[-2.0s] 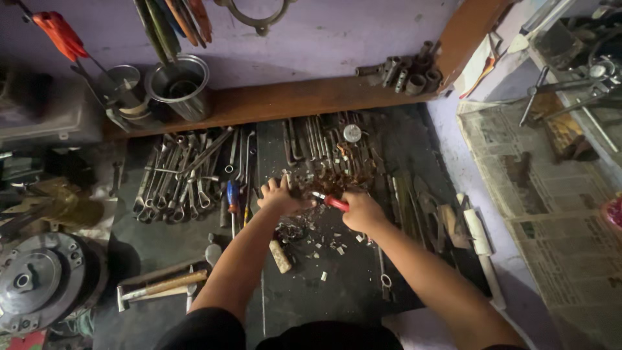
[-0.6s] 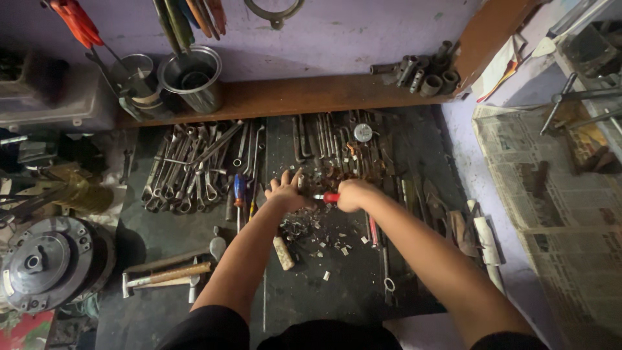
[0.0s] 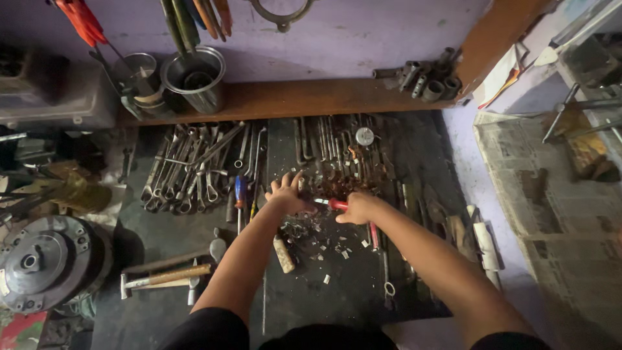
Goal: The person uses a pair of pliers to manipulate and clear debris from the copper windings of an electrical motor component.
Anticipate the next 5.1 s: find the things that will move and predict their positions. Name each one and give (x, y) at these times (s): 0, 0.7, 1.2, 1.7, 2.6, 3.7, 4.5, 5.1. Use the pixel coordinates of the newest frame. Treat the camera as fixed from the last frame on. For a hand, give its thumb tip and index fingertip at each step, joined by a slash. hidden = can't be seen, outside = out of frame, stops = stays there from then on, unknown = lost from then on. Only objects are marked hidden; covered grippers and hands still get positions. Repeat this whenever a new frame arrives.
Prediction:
left hand: (316, 213)/(301, 169) (319, 214)/(303, 170) (317, 214)/(304, 169) (319, 211)/(299, 168) (310, 188)/(319, 178) (299, 181)/(297, 180) (309, 189)/(309, 179) (306, 194)/(305, 192)
right hand: (339, 222)/(356, 215) (338, 221)/(365, 219) (343, 223)/(360, 213) (356, 212)/(358, 203) (353, 226)/(361, 208) (357, 223)/(362, 203) (357, 222)/(360, 205) (362, 224)/(365, 204)

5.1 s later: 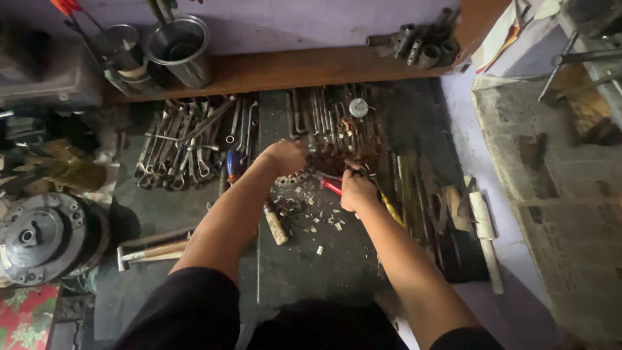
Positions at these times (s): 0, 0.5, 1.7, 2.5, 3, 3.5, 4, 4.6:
red-handled pliers: (332, 184) (331, 185) (344, 153) (320, 163) (322, 179) (322, 175) (322, 179) (325, 180)
left hand: (291, 168)/(291, 166) (293, 168)/(293, 165) (286, 158)/(286, 155) (280, 158)/(280, 159) (287, 157)/(289, 156) (286, 160)/(290, 157) (289, 165)/(290, 146) (296, 166)/(271, 144)
right hand: (349, 195)/(352, 176) (347, 197)/(349, 177) (330, 156)/(332, 138) (319, 177)/(315, 162) (334, 191)/(328, 194) (335, 191)/(335, 189) (329, 193)/(333, 181) (321, 206)/(341, 198)

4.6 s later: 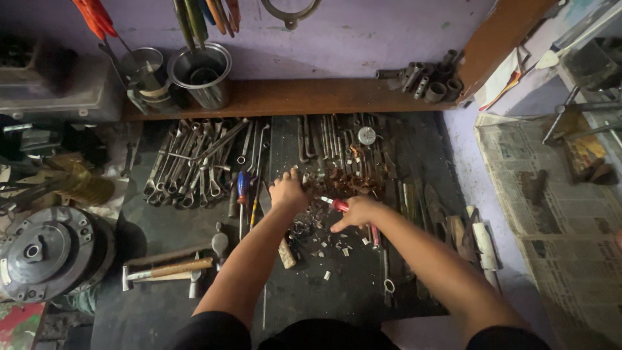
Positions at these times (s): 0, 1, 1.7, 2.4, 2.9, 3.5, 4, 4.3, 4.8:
right hand: (336, 231)/(355, 224) (343, 220)/(354, 204) (354, 214)/(350, 195) (357, 218)/(342, 215) (338, 218)/(352, 198) (348, 217)/(350, 207) (338, 223)/(358, 209) (342, 226)/(358, 212) (343, 225)/(352, 206)

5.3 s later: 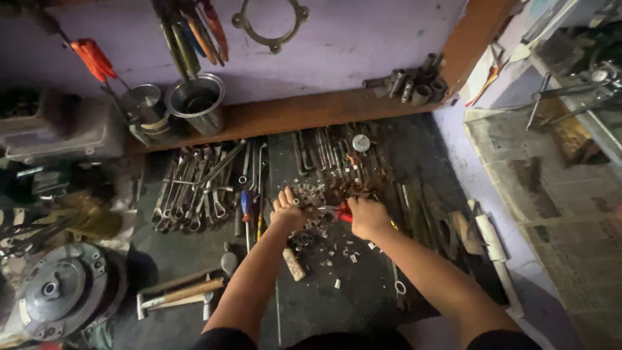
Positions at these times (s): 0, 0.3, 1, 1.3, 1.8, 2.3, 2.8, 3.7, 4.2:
left hand: (313, 208)/(283, 186) (311, 209)/(282, 186) (310, 210)/(283, 185) (311, 209)/(283, 184) (311, 209)/(283, 186) (312, 208)/(285, 184) (312, 210)/(285, 183) (318, 233)/(288, 182) (313, 237)/(284, 183)
right hand: (354, 222)/(353, 208) (358, 224)/(347, 214) (353, 222)/(347, 221) (347, 222)/(346, 219) (344, 218)/(345, 216) (344, 220)/(346, 220) (348, 221)/(346, 203) (343, 231)/(354, 215) (343, 231)/(351, 217)

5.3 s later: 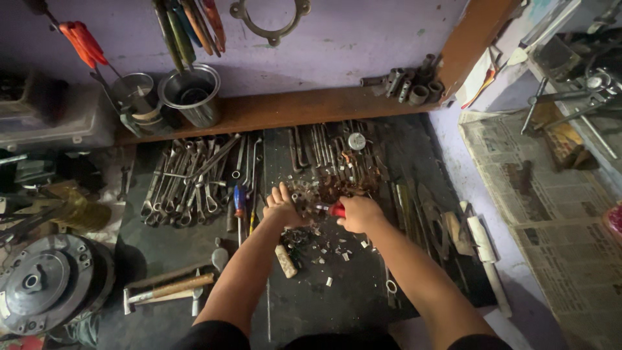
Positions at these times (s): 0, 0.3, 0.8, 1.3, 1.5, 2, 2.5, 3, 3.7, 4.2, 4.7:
right hand: (339, 223)/(345, 208) (337, 232)/(341, 213) (338, 232)/(343, 211) (338, 232)/(342, 214) (338, 232)/(341, 214) (340, 228)/(343, 210) (350, 203)/(342, 197) (352, 220)/(348, 212) (349, 224)/(337, 227) (339, 218)/(347, 201) (337, 237)/(353, 223)

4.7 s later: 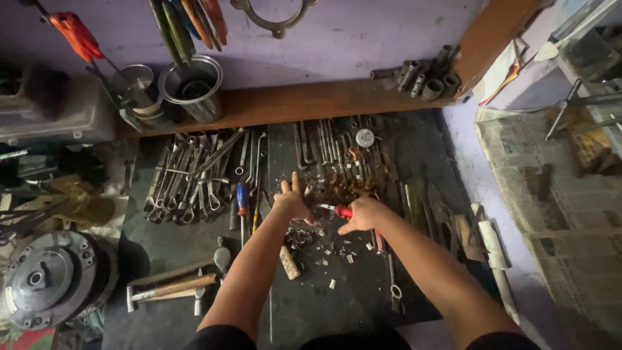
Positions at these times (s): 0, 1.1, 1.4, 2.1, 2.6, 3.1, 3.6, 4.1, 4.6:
red-handled pliers: (341, 211) (339, 214) (340, 215) (340, 212) (340, 212) (341, 211) (344, 212) (331, 202) (340, 213)
right hand: (342, 235)/(359, 221) (349, 228)/(352, 218) (356, 224)/(348, 222) (351, 222)/(353, 212) (338, 234)/(362, 226) (343, 228)/(353, 212) (351, 226)/(351, 217) (339, 213)/(339, 195) (352, 222)/(343, 224)

